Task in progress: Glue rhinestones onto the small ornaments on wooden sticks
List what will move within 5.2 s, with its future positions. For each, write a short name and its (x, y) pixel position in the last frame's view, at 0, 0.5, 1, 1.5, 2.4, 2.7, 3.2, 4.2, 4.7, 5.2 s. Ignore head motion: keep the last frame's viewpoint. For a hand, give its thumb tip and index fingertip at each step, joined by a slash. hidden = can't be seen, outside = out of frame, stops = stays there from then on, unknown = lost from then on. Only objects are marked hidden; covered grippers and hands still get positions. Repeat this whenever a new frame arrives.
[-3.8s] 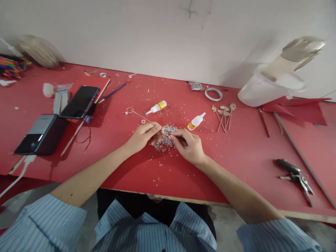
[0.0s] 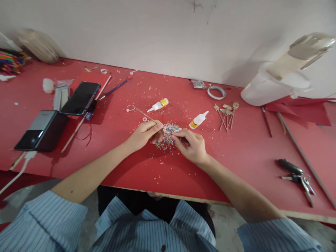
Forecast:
metal tweezers: (180, 136) (180, 136) (179, 136) (180, 136) (180, 137) (186, 133) (183, 130) (179, 131) stops
left hand: (163, 125)/(162, 135) (163, 124)/(163, 134) (163, 124)/(162, 134) (163, 124)/(163, 134) (163, 125)/(162, 136) (163, 125)/(162, 137) (164, 126)/(164, 137) (166, 134)/(165, 132) stops
right hand: (175, 138)/(174, 137) (175, 138)/(173, 137) (175, 137)/(174, 138) (175, 138)/(174, 138) (176, 138)/(174, 137) (181, 132)/(181, 131) (174, 132)/(176, 135) (171, 134)/(174, 137) stops

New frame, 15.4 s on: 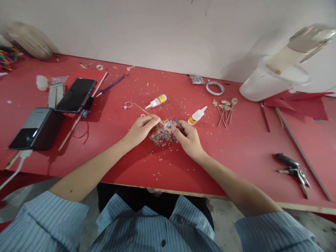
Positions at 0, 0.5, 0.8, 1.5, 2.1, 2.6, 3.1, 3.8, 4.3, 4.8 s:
wooden stick with small ornament: (153, 117) (152, 121) (152, 120) (148, 117) (149, 118) (148, 118) (146, 121) (147, 119) (147, 116) (146, 116)
metal tweezers: (180, 126) (182, 124) (183, 123) (183, 121) (183, 124) (177, 129) (182, 128) (179, 132) (173, 126) (171, 133)
left hand: (160, 118)/(162, 128) (160, 121)/(163, 132) (160, 120)/(163, 131) (156, 117)/(159, 127) (156, 118)/(159, 128) (155, 118)/(158, 127) (154, 123)/(155, 133) (153, 119)/(155, 128) (152, 116)/(155, 126) (153, 115)/(156, 125)
right hand: (172, 127)/(176, 133) (176, 125)/(178, 131) (177, 123)/(178, 130) (181, 119)/(176, 112) (179, 125)/(174, 116) (175, 132)/(173, 129) (178, 129)/(176, 125) (176, 134)/(173, 133) (175, 129)/(172, 130) (172, 134)/(169, 135)

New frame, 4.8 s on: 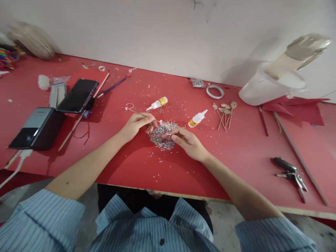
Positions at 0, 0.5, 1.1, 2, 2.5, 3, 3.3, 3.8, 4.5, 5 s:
wooden stick with small ornament: (148, 118) (151, 120) (150, 119) (150, 119) (152, 125) (152, 120) (153, 122) (152, 116) (151, 121) (151, 117)
metal tweezers: (172, 135) (170, 142) (169, 146) (176, 137) (180, 128) (171, 145) (181, 128) (173, 141) (182, 126) (182, 128)
left hand: (154, 117)/(157, 126) (160, 121)/(164, 131) (159, 119)/(162, 129) (154, 118)/(157, 129) (159, 126)/(159, 136) (156, 119)/(160, 130) (158, 123)/(162, 132) (155, 115)/(158, 125) (157, 121)/(160, 130) (154, 116)/(157, 126)
right hand: (173, 136)/(170, 137) (170, 144)/(166, 145) (168, 149)/(165, 149) (175, 138)/(176, 141) (180, 129)/(178, 132) (170, 147)/(166, 150) (180, 129)/(177, 131) (173, 142)/(167, 143) (184, 127)/(181, 131) (182, 126)/(180, 131)

